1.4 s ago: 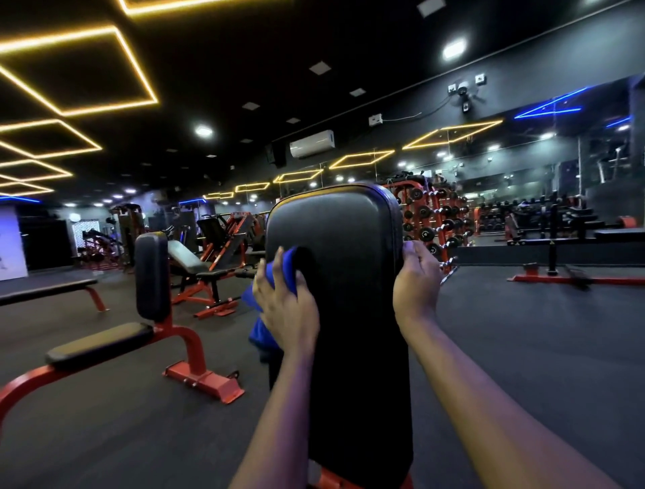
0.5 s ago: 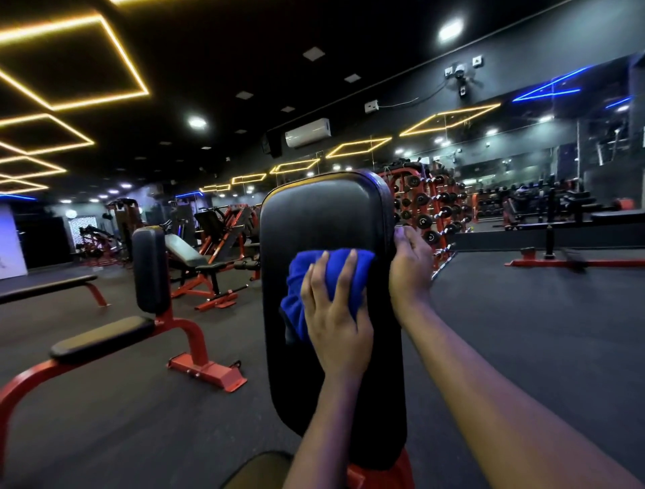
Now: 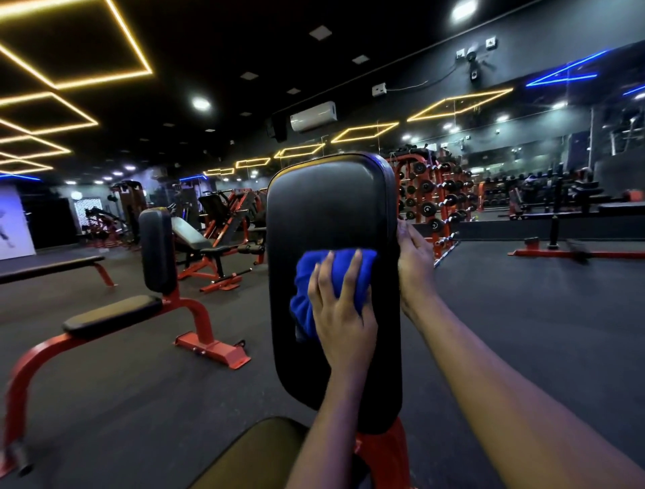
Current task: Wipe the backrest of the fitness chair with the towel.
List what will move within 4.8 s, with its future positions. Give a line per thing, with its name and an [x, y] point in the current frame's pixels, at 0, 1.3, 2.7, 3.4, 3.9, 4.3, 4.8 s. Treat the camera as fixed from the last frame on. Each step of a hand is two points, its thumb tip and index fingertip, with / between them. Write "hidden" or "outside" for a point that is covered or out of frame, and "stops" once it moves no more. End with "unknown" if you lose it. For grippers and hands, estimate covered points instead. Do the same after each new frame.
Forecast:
blue towel: [328, 284] [256, 392] [289, 250] [285, 262] [288, 349] [315, 380] [355, 371]
left hand: [366, 289]/[357, 258] [221, 313]/[233, 323] [314, 240]/[289, 212] [301, 252]/[287, 225] [295, 333]/[276, 305] [341, 388]/[317, 354] [400, 402]/[369, 346]
right hand: [398, 226]/[384, 219] [267, 332]/[278, 342] [394, 225]/[383, 233] [400, 241]/[382, 261] [398, 249]/[378, 254] [397, 255]/[379, 258] [407, 271]/[379, 278]

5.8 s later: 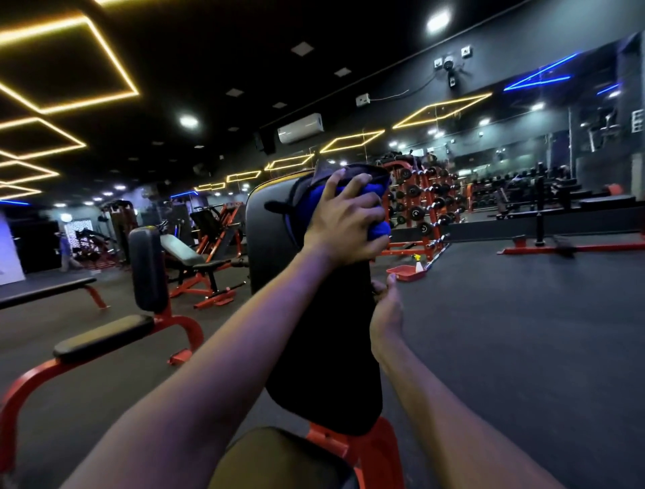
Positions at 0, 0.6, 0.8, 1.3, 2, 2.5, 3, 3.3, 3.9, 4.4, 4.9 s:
blue towel: [338, 205] [311, 175] [307, 175] [303, 171] [270, 187] [249, 246] [251, 280] [251, 258] [259, 337] [259, 339] [337, 218]
left hand: [386, 237]/[372, 227] [331, 153]/[331, 160] [344, 173]/[349, 161] [335, 160]/[341, 162] [282, 168]/[291, 164] [242, 220]/[243, 214] [246, 265]/[244, 255] [246, 239]/[241, 227] [253, 322]/[245, 306] [259, 313]/[245, 294] [317, 212]/[339, 185]
right hand: [386, 276]/[363, 284] [385, 251]/[365, 278] [377, 200]/[353, 221] [369, 194]/[351, 219] [369, 193]/[353, 224] [371, 193]/[351, 223] [367, 193]/[348, 226] [368, 193]/[351, 225] [373, 222]/[370, 221] [386, 239]/[367, 258] [351, 217]/[376, 196]

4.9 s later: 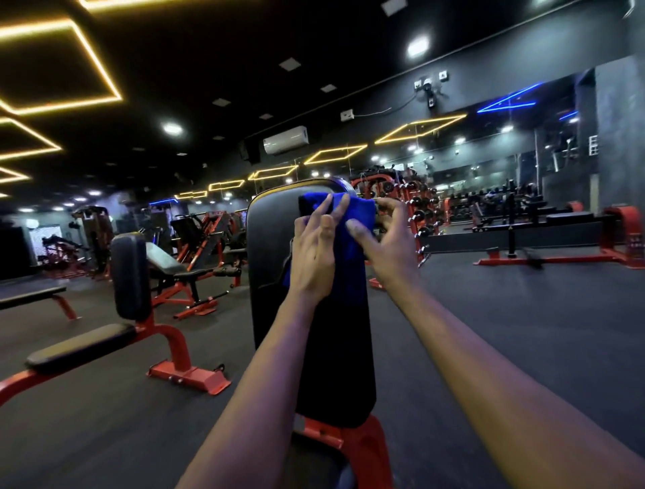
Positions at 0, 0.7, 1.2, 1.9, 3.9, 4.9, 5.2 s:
blue towel: [341, 224] [339, 231] [359, 356] [353, 365] [320, 453] [139, 224] [64, 62]
left hand: [326, 217]/[342, 195] [243, 278]/[244, 271] [247, 305]/[255, 304] [254, 321]/[252, 315] [285, 402]/[283, 396] [130, 197]/[122, 183] [44, 26]/[40, 19]
right hand: [353, 223]/[374, 205] [328, 220]/[366, 196] [363, 342]/[368, 339] [340, 356]/[373, 336] [349, 320]/[366, 303] [179, 207]/[181, 196] [138, 78]/[139, 58]

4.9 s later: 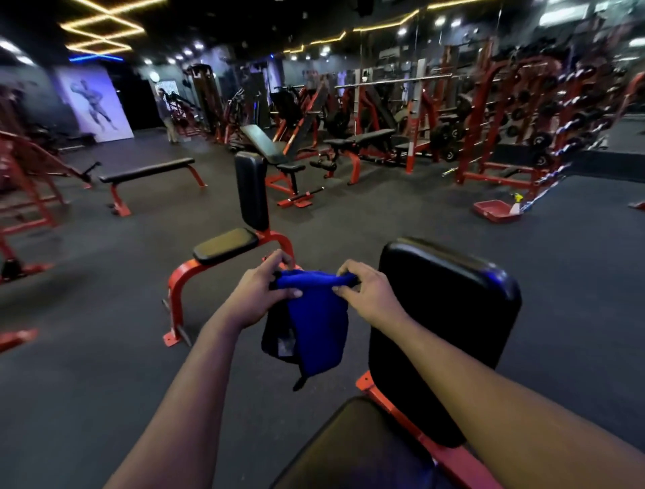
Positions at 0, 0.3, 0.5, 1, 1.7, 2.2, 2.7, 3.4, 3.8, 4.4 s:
blue towel: [309, 321] [277, 264] [217, 261] [264, 264] [609, 203] [601, 140] [140, 474] hidden outside outside
left hand: [301, 293]/[293, 271] [255, 217]/[249, 201] [242, 155]/[225, 162] [97, 159]/[96, 115] unknown
right hand: [335, 290]/[340, 284] [323, 222]/[326, 200] [212, 224]/[260, 197] [441, 211]/[439, 202] outside outside [337, 161]/[347, 159] outside outside outside

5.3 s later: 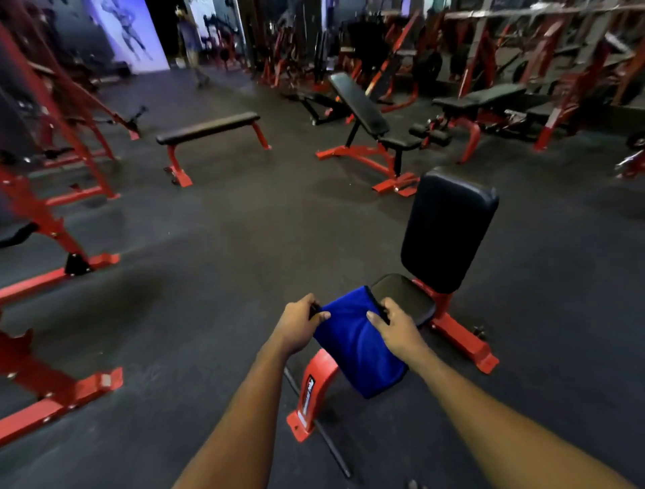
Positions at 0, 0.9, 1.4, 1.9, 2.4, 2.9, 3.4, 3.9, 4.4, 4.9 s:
blue towel: [360, 340] [372, 329] [374, 338] [370, 336] [363, 322] [367, 317] [374, 324] [378, 333] [367, 315] [368, 307]
left hand: [326, 312]/[317, 314] [332, 328]/[329, 345] [331, 329]/[325, 334] [329, 331]/[325, 337] stops
right hand: [369, 315]/[375, 310] [355, 329]/[355, 312] [354, 338]/[355, 316] [351, 333]/[348, 317] [346, 315]/[343, 303] [350, 310]/[345, 299] [357, 319]/[348, 309] [359, 328]/[351, 318] [349, 309]/[347, 298] [350, 303]/[348, 295]

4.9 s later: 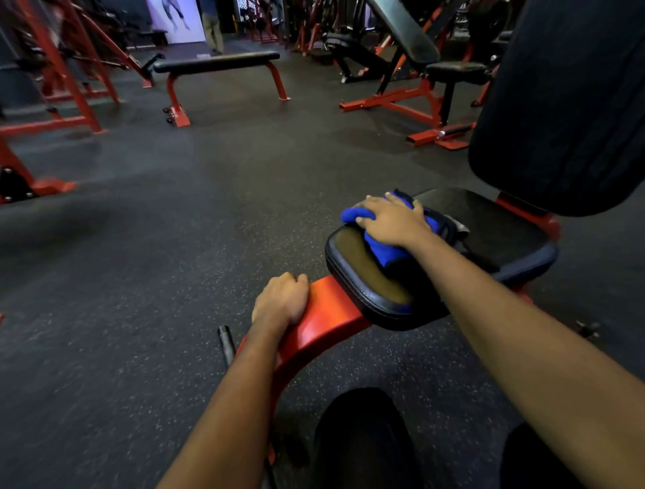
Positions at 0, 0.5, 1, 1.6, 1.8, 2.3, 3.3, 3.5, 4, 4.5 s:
blue towel: [395, 234] [405, 297] [406, 291] [452, 279] [456, 268] [443, 272] [413, 223] [428, 242] [442, 207] [447, 202]
left hand: [298, 275]/[294, 287] [293, 277]/[294, 291] [295, 276]/[293, 291] [337, 208]/[337, 220] [328, 212]/[341, 224] [326, 212]/[344, 224] [328, 212]/[345, 224] [330, 212]/[344, 226] [362, 192]/[347, 212] [361, 192]/[352, 215]
right hand: [356, 220]/[355, 208] [353, 291]/[346, 258] [370, 268]/[368, 239] [413, 251]/[411, 227] [415, 241]/[416, 216] [403, 250]/[391, 225] [374, 212]/[367, 198] [391, 233]/[379, 212] [415, 196]/[412, 186] [422, 186]/[425, 180]

